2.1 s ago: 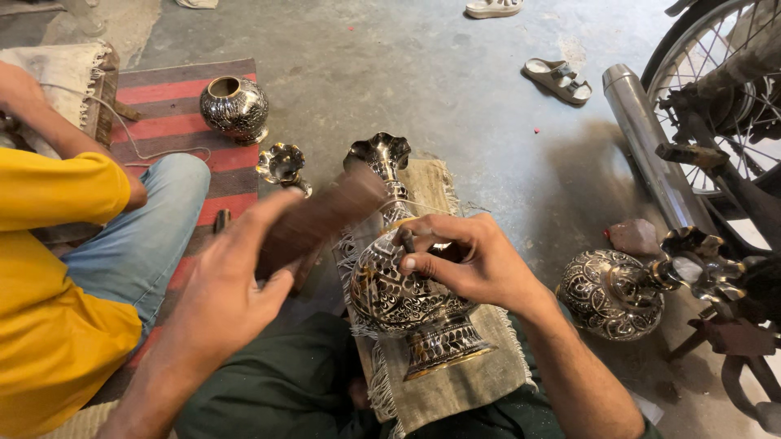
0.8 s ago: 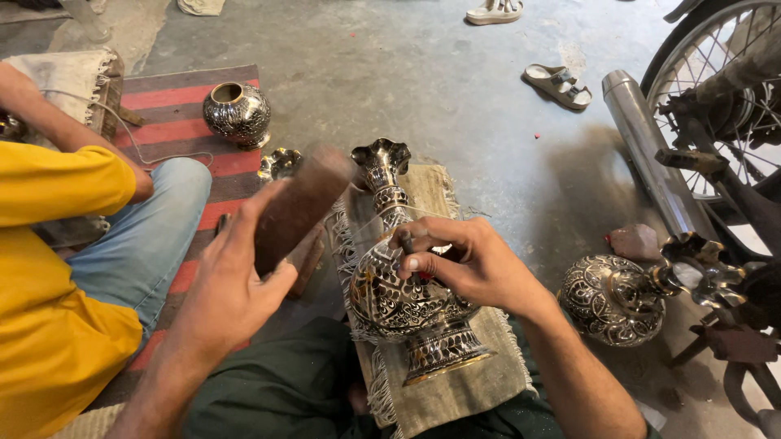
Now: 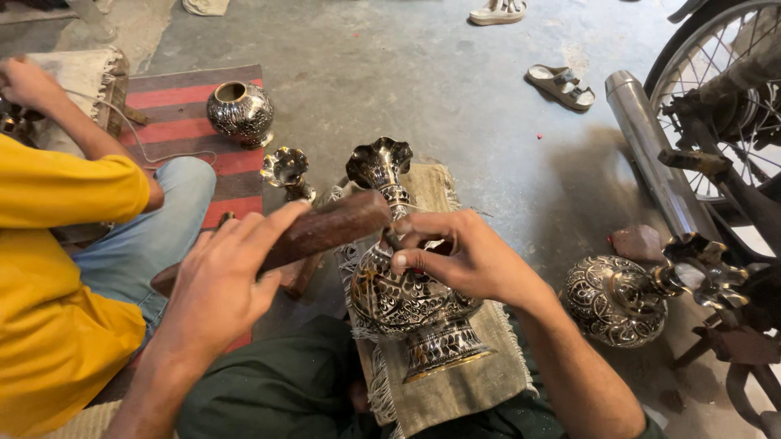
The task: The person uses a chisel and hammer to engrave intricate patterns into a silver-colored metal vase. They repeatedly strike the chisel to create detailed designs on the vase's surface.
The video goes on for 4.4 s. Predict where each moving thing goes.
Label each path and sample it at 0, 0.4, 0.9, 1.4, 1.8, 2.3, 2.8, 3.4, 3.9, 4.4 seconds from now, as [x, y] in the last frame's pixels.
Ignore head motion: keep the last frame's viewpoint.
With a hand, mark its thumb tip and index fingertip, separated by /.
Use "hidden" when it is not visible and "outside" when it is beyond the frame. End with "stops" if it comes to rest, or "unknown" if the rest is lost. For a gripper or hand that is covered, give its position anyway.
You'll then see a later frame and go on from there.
dark wooden mallet stick: [281, 243] [276, 249] [290, 283] [317, 273] [313, 287] [309, 280] [311, 267] [302, 258] [311, 264] [306, 264]
small metal chisel: [395, 241] [419, 246] [419, 257] [419, 259] [417, 262] [418, 261] [418, 260] [415, 260] [418, 256] [411, 252]
left hand: [286, 268]/[295, 194] [283, 283]/[266, 215] [301, 329]/[276, 263] [295, 313]/[300, 228] [294, 313]/[307, 231] [297, 311]/[296, 233] [299, 313]/[311, 235] [299, 299]/[296, 222] [297, 297]/[301, 220] [290, 297]/[300, 218]
right hand: [394, 257]/[382, 244] [414, 257]/[415, 263] [415, 271]/[403, 247] [416, 277]/[408, 253] [416, 278]/[408, 258] [416, 279]/[404, 253] [417, 281]/[408, 264] [420, 275]/[403, 249] [417, 270]/[401, 248] [408, 270]/[393, 248]

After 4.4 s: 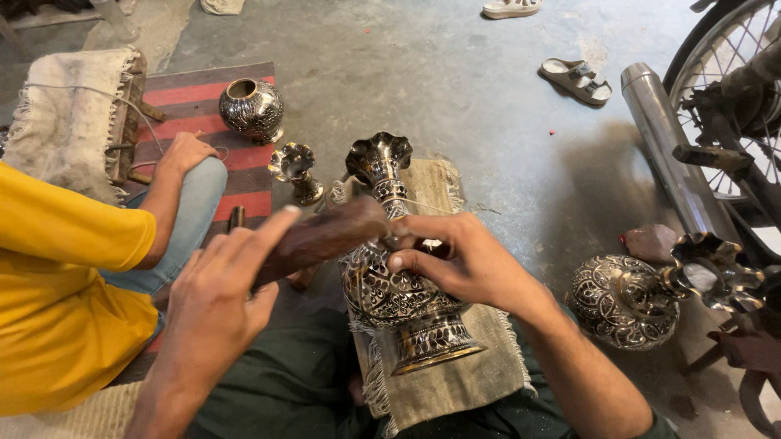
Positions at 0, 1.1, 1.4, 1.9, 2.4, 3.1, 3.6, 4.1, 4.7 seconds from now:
dark wooden mallet stick: [283, 254] [341, 385] [348, 367] [348, 367] [348, 367] [308, 374] [316, 348] [283, 307] [257, 254]
small metal chisel: [395, 245] [454, 198] [491, 203] [481, 209] [462, 211] [456, 227] [393, 248] stops
left hand: [278, 287]/[285, 209] [354, 404]/[341, 357] [320, 298]/[317, 272] [343, 229]/[359, 217] [327, 269]/[337, 257] [333, 395]/[318, 371] [360, 352]/[341, 335] [307, 338]/[277, 284] [275, 296]/[249, 212]
right hand: [391, 263]/[378, 241] [435, 218]/[451, 199] [476, 200]/[478, 216] [471, 202]/[469, 224] [462, 219]/[460, 223] [456, 246]/[445, 227] [394, 269]/[389, 244] [392, 271]/[383, 236] [393, 268]/[386, 232]

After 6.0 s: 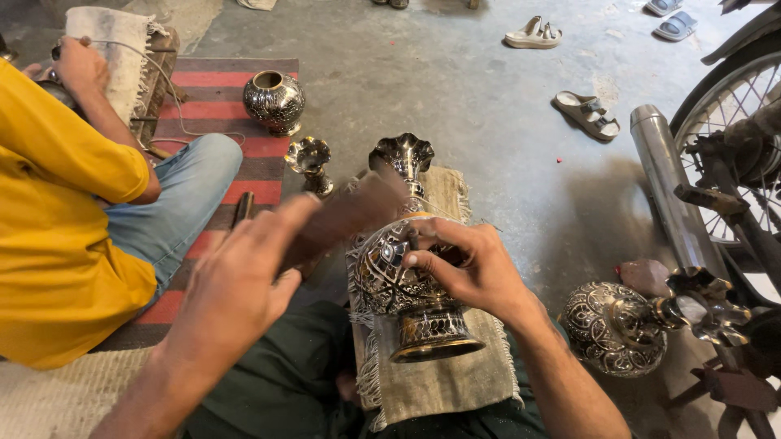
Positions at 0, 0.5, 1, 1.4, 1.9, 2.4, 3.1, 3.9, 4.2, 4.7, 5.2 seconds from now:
dark wooden mallet stick: [311, 234] [300, 235] [309, 214] [300, 231] [291, 230] [302, 240] [303, 239] [312, 235] [307, 231] [303, 216] [302, 229]
left hand: [301, 274]/[310, 194] [288, 260]/[306, 194] [306, 249]/[297, 172] [289, 265]/[317, 191] [283, 274]/[278, 197] [298, 286]/[290, 216] [290, 275]/[308, 202] [295, 273]/[309, 205] [291, 262]/[302, 197] [305, 253]/[290, 180] [291, 261]/[308, 194]
right hand: [411, 260]/[405, 233] [412, 258]/[401, 228] [412, 256]/[403, 227] [409, 252]/[403, 230] [412, 241]/[400, 219] [407, 248]/[406, 240] [408, 250]/[400, 234] [408, 251]/[404, 238] [409, 252]/[399, 233] [410, 251]/[398, 233] [406, 245]/[398, 238]

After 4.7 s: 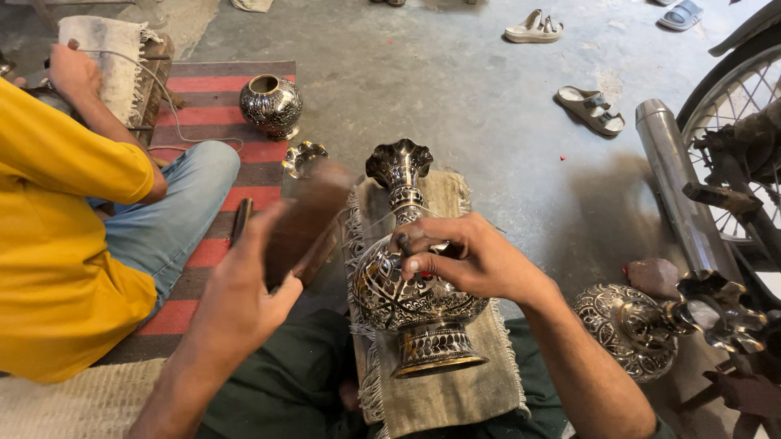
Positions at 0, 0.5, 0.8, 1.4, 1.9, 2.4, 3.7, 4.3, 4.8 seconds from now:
dark wooden mallet stick: [293, 238] [294, 248] [283, 219] [292, 251] [308, 365] [352, 386] [352, 386] [304, 376] [269, 321]
small metal chisel: [406, 248] [405, 244] [405, 238] [396, 240] [441, 252] [499, 212] [520, 270] [414, 260] [395, 254]
left hand: [298, 272]/[279, 198] [286, 278]/[300, 209] [293, 268]/[271, 191] [283, 287]/[298, 214] [315, 394]/[302, 339] [335, 330]/[327, 299] [321, 333]/[328, 324] [330, 396]/[318, 351] [307, 365]/[290, 302]
right hand: [407, 268]/[394, 249] [403, 262]/[395, 254] [405, 252]/[395, 243] [401, 257]/[387, 243] [422, 299]/[448, 254] [488, 205]/[487, 231] [514, 264]/[510, 252] [409, 281]/[407, 274] [390, 272]/[389, 244]

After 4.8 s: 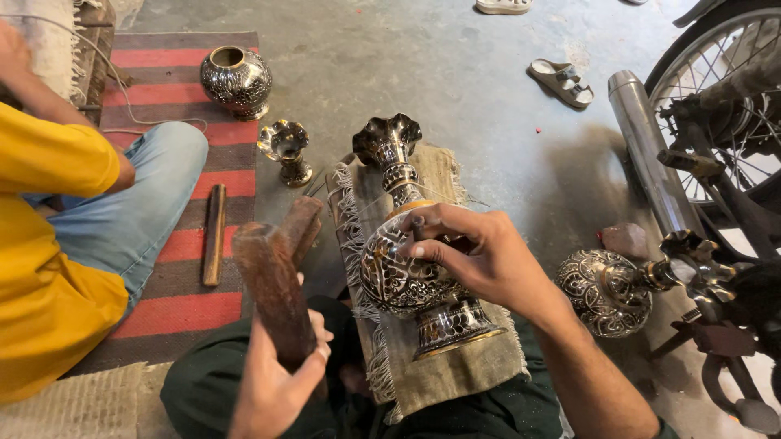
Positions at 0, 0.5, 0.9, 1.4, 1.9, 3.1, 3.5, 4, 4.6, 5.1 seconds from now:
dark wooden mallet stick: [283, 311] [290, 248] [299, 239] [297, 250] [299, 237] [298, 231] [300, 216] [286, 232] [305, 289] [311, 282]
left hand: [323, 353]/[298, 290] [279, 296]/[277, 212] [292, 282]/[301, 195] [290, 279]/[304, 196] [295, 273]/[298, 189] [290, 262]/[301, 180] [294, 253]/[299, 163] [281, 270]/[280, 192] [316, 332]/[284, 265] [298, 313]/[280, 230]
right hand: [414, 251]/[409, 221] [409, 251]/[410, 236] [411, 252]/[406, 225] [410, 253]/[404, 234] [414, 254]/[408, 237] [410, 244]/[403, 238] [407, 242]/[406, 229] [412, 235]/[414, 238] [419, 259]/[400, 232] [420, 263]/[404, 240]

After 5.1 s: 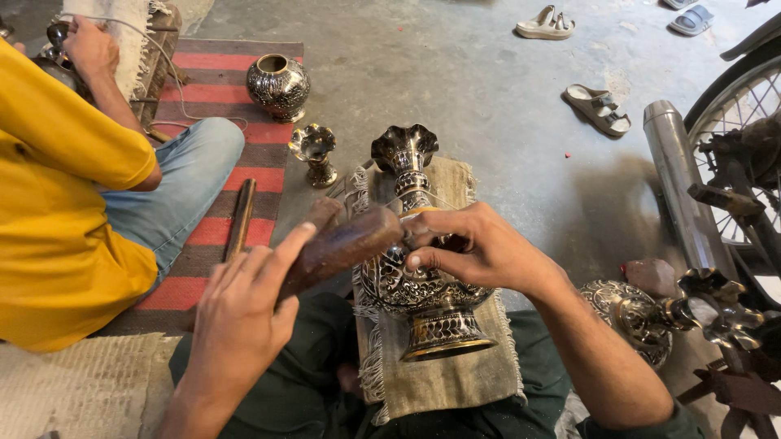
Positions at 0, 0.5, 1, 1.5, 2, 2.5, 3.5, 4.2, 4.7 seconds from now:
dark wooden mallet stick: [305, 266] [306, 251] [307, 255] [306, 244] [306, 237] [298, 232] [282, 290] [354, 415] hidden
small metal chisel: [408, 243] [408, 243] [412, 245] [407, 242] [407, 241] [409, 231] [491, 178] hidden hidden
left hand: [294, 297]/[286, 218] [301, 289]/[295, 212] [302, 282]/[304, 210] [304, 276]/[296, 204] [300, 277]/[306, 209] [306, 267]/[290, 192] [290, 328]/[263, 273] [321, 401]/[323, 355] [387, 204]/[379, 178]
right hand: [412, 263]/[400, 239] [412, 262]/[398, 240] [411, 266]/[404, 254] [412, 263]/[396, 247] [410, 259]/[395, 242] [409, 251]/[407, 248] [484, 181]/[489, 193] [487, 199]/[483, 216] [437, 198]/[427, 217]

